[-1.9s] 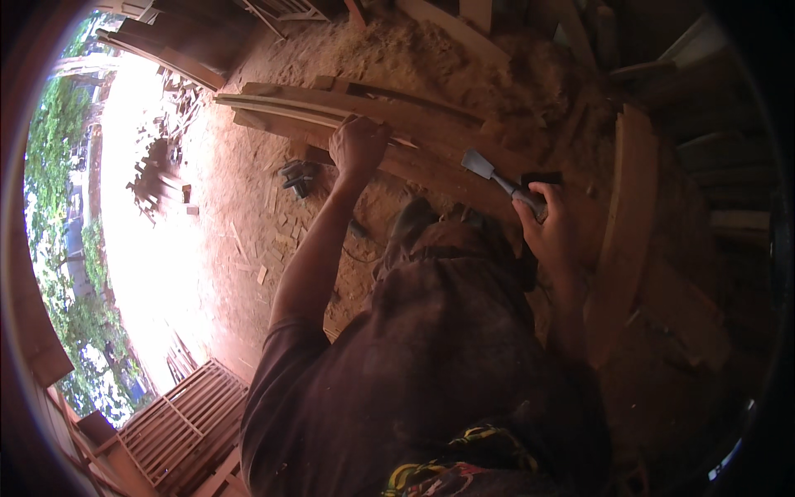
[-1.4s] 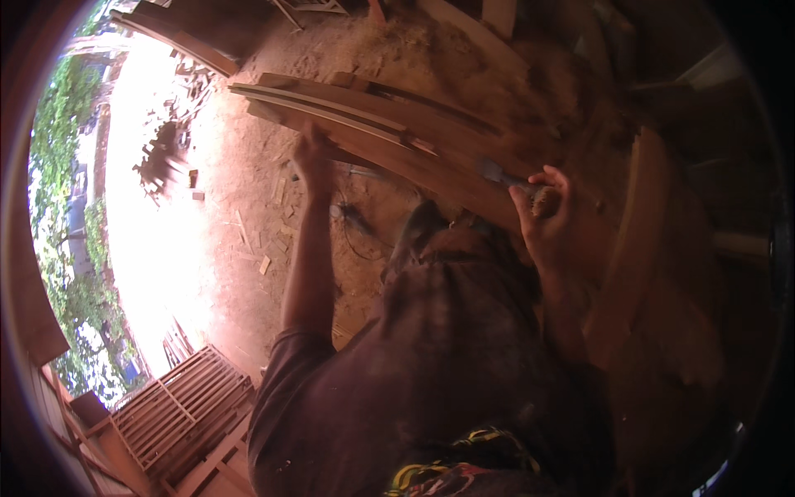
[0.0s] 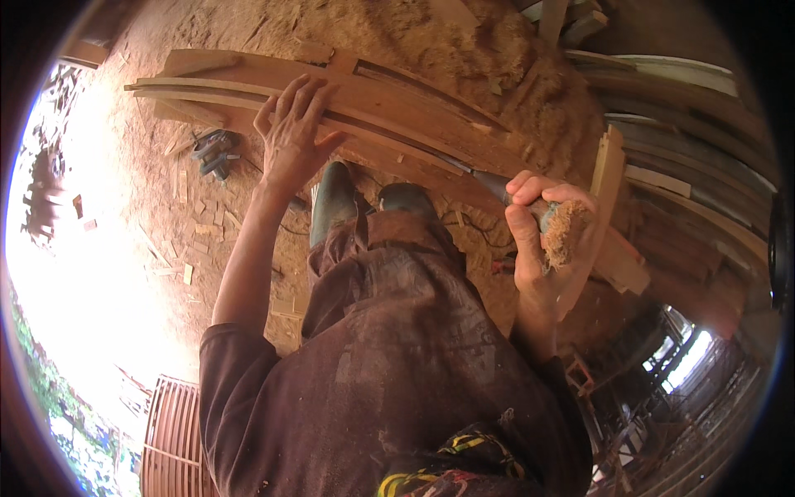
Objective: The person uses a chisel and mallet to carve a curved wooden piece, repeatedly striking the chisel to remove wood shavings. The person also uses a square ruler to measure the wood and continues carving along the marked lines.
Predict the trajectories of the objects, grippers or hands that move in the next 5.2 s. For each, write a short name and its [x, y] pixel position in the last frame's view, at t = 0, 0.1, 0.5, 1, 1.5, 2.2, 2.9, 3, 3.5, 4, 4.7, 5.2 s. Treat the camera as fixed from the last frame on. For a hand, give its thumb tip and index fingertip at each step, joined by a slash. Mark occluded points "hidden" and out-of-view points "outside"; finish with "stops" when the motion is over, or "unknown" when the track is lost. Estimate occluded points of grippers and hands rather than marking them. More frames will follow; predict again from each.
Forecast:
chisel with frayed wooden handle: [499, 188] [491, 184] [497, 148] [510, 154] [514, 164] [550, 192] [469, 212] [530, 188] [518, 191] [447, 207] [574, 259] [552, 235]
curved grooved wooden piece: [311, 112] [310, 113] [303, 111] [304, 111] [300, 107] [311, 115] [309, 117] [309, 116] [303, 118] [302, 113] [324, 84] [367, 16]
left hand: [339, 135]/[334, 84] [341, 136]/[336, 84] [350, 136]/[339, 88] [354, 140]/[352, 98] [353, 133]/[364, 122] [189, 123]/[181, 109] [351, 141]/[355, 108] [349, 141]/[354, 108] [348, 142]/[354, 111] [347, 138]/[352, 108] [320, 100]/[307, 66] unknown
right hand: [500, 209]/[550, 191] [485, 206]/[536, 188] [517, 110]/[540, 115] [555, 113]/[561, 119] [557, 126]/[563, 128] [596, 182]/[590, 182] [415, 226]/[443, 210] [517, 192]/[518, 183] [467, 172]/[477, 175] [388, 207]/[410, 207] [585, 222]/[578, 228] [539, 215]/[555, 180]

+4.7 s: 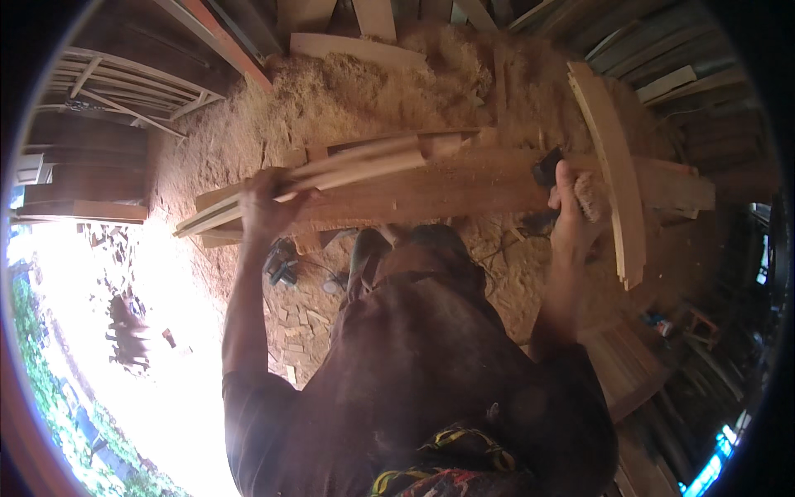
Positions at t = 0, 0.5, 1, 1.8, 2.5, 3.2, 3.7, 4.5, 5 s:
chisel with frayed wooden handle: [574, 205] [543, 197] [612, 207] [573, 211] [564, 226] [476, 171] [489, 137] [509, 185] [506, 170]
black square-headed mallet: [548, 171] [548, 171] [548, 171] [548, 171] [548, 171] hidden hidden [561, 188] [626, 184]
curved grooved wooden piece: [317, 176] [288, 122] [414, 173] [395, 178] [364, 201] [325, 196] [314, 191] stops
left hand: [309, 190]/[288, 171] [121, 184]/[151, 129] [301, 212]/[328, 175] [352, 181]/[359, 201] [267, 231]/[285, 233] [247, 304]/[256, 302] [445, 202]/[406, 149] [537, 200]/[535, 174] [535, 177]/[528, 159]
right hand: [559, 163]/[560, 174] [512, 185]/[518, 146] [576, 176]/[577, 164] [559, 174]/[561, 181] [544, 178]/[542, 182] [463, 176]/[466, 166] [477, 127]/[470, 104] [548, 198]/[555, 181] [598, 189]/[602, 187]

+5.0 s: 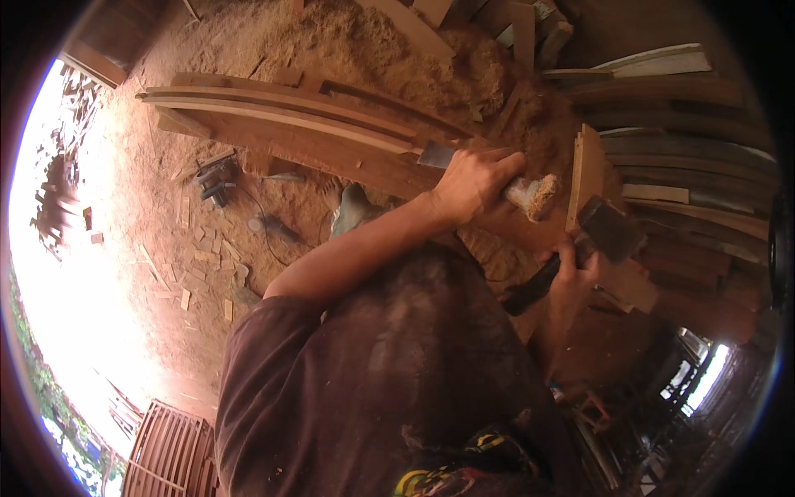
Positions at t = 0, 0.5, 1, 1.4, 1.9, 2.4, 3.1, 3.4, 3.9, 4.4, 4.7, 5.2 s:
chisel with frayed wooden handle: [487, 176] [481, 156] [489, 154] [484, 157] [484, 170] [466, 173] [461, 182] [460, 185] [479, 207] [475, 202] [475, 201] [491, 194]
black square-headed mallet: [591, 242] [596, 204] [605, 201] [584, 204] [581, 213] [531, 222] [520, 207] stops
left hand: [512, 195]/[513, 175] [507, 165]/[512, 144] [518, 168]/[525, 142] [512, 166]/[522, 146] [509, 180]/[519, 168] [485, 190]/[489, 176] [410, 159]/[423, 132] [382, 148]/[390, 136] [380, 138]/[380, 133] [383, 139]/[379, 134] [387, 139]/[386, 136] [217, 120]/[201, 111]
right hand: [563, 234]/[567, 235] [566, 196]/[562, 213] [575, 209]/[576, 222] [566, 214]/[577, 212] [545, 220]/[553, 225] [512, 230]/[513, 228] [480, 200]/[484, 183] [480, 208]/[487, 190] [491, 221]/[500, 210] [488, 214]/[500, 204] [487, 212]/[500, 202] [499, 195]/[530, 176]

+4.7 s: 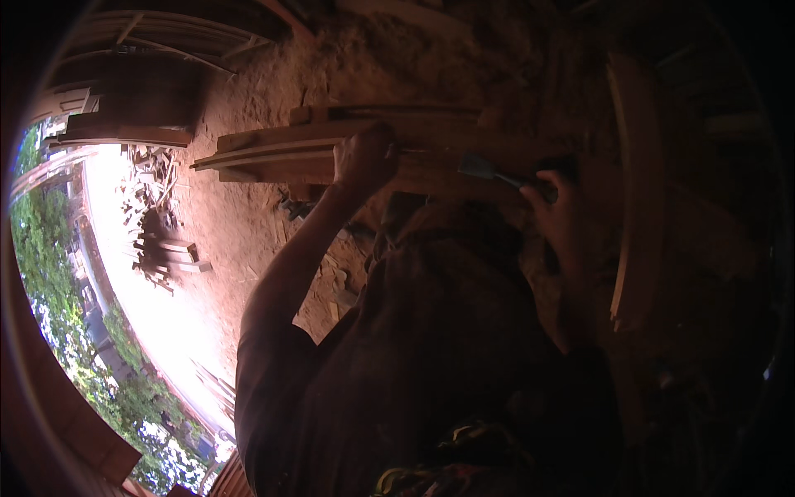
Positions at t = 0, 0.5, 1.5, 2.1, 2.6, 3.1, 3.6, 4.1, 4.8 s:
chisel with frayed wooden handle: [507, 179] [505, 169] [305, 138] [309, 125] [290, 128] [268, 129] [255, 131] [233, 140] [215, 142]
curved grooved wooden piece: [311, 148] [315, 148] [301, 153] [302, 153] [301, 152] [287, 156] [286, 157] [273, 158] [271, 154]
left hand: [392, 143]/[391, 140] [252, 169]/[239, 166] [318, 166]/[293, 128] [324, 161]/[303, 137] [328, 165]/[306, 136] [300, 165]/[260, 139] [303, 167]/[265, 140] [277, 164]/[235, 152] [279, 162]/[236, 149]
right hand: [521, 188]/[538, 174] [515, 168]/[546, 138] [300, 155]/[328, 140] [294, 98]/[321, 107] [272, 115]/[298, 114] [251, 118]/[274, 119] [242, 123]/[259, 122] [219, 140]/[231, 129] [198, 137]/[216, 134]

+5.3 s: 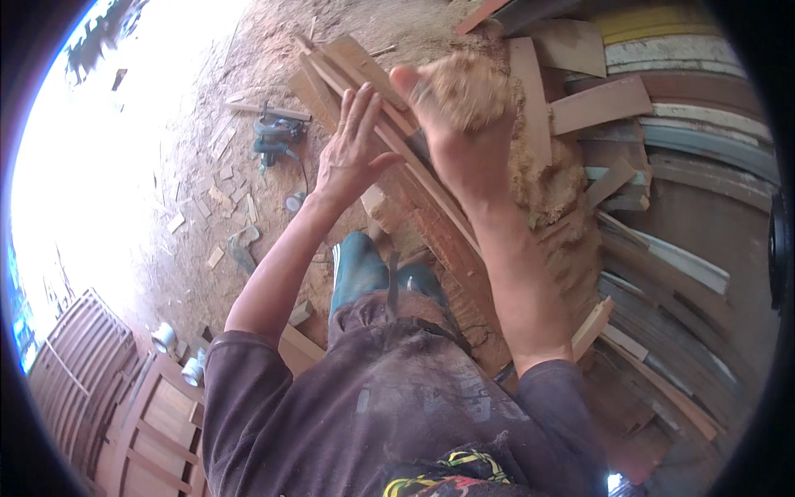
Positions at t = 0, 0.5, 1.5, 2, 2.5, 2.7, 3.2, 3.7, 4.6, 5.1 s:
chisel with frayed wooden handle: [445, 118] [516, 204] [573, 340] [526, 344] [516, 331] [559, 300] [547, 303] [541, 292] [454, 267] [430, 242]
curved grooved wooden piece: [397, 143] [419, 167] [444, 206] [437, 195] [435, 193] [435, 184] [420, 180] [426, 180] [422, 184] [419, 178]
left hand: [394, 158]/[376, 94] [380, 149]/[368, 87] [436, 220]/[467, 179] [434, 217]/[453, 185] [433, 219]/[454, 185] [419, 196]/[439, 153] [403, 188]/[420, 148] [408, 194]/[422, 152] [383, 163]/[388, 93] [384, 166]/[391, 101]
right hand: [405, 78]/[423, 90] [480, 171]/[491, 170] [561, 340]/[562, 335] [491, 348]/[508, 338] [485, 336]/[495, 326] [533, 297]/[541, 291] [500, 302]/[520, 292] [484, 289]/[505, 273] [393, 299]/[415, 287] [365, 277]/[385, 265]

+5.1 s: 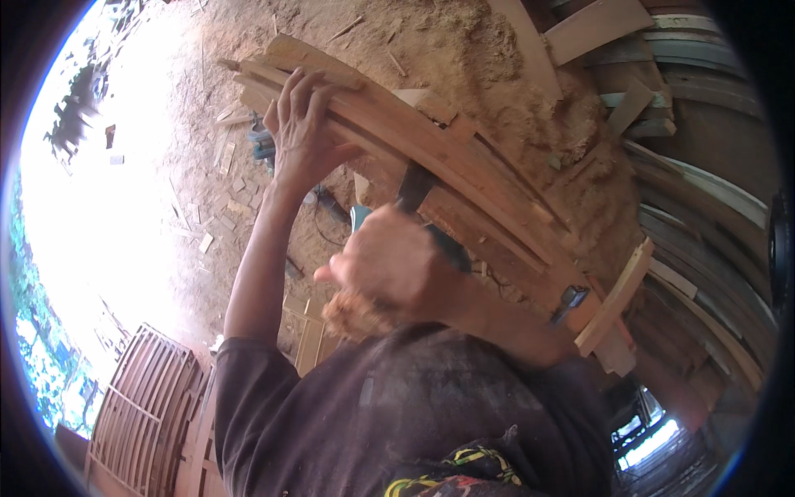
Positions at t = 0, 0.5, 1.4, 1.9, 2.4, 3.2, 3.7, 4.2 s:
chisel with frayed wooden handle: [393, 236] [352, 217] [352, 206] [402, 262] [593, 350] [583, 302] [572, 301] [549, 302]
curved grooved wooden piece: [397, 154] [386, 147] [379, 138] [402, 154] [427, 166] [412, 256] [490, 234] [449, 193]
left hand: [360, 151]/[340, 86] [363, 151]/[340, 75] [320, 127]/[268, 73] [308, 119]/[262, 66] [390, 153]/[377, 115] [372, 244]/[348, 234] [361, 190]/[357, 162] [391, 166]/[399, 136]
right hand: [330, 288]/[347, 272] [300, 269]/[318, 262] [288, 233]/[303, 199] [349, 328]/[369, 298] [619, 338]/[611, 341] [577, 291]/[579, 279] [561, 291]/[575, 277] [543, 293]/[556, 281]

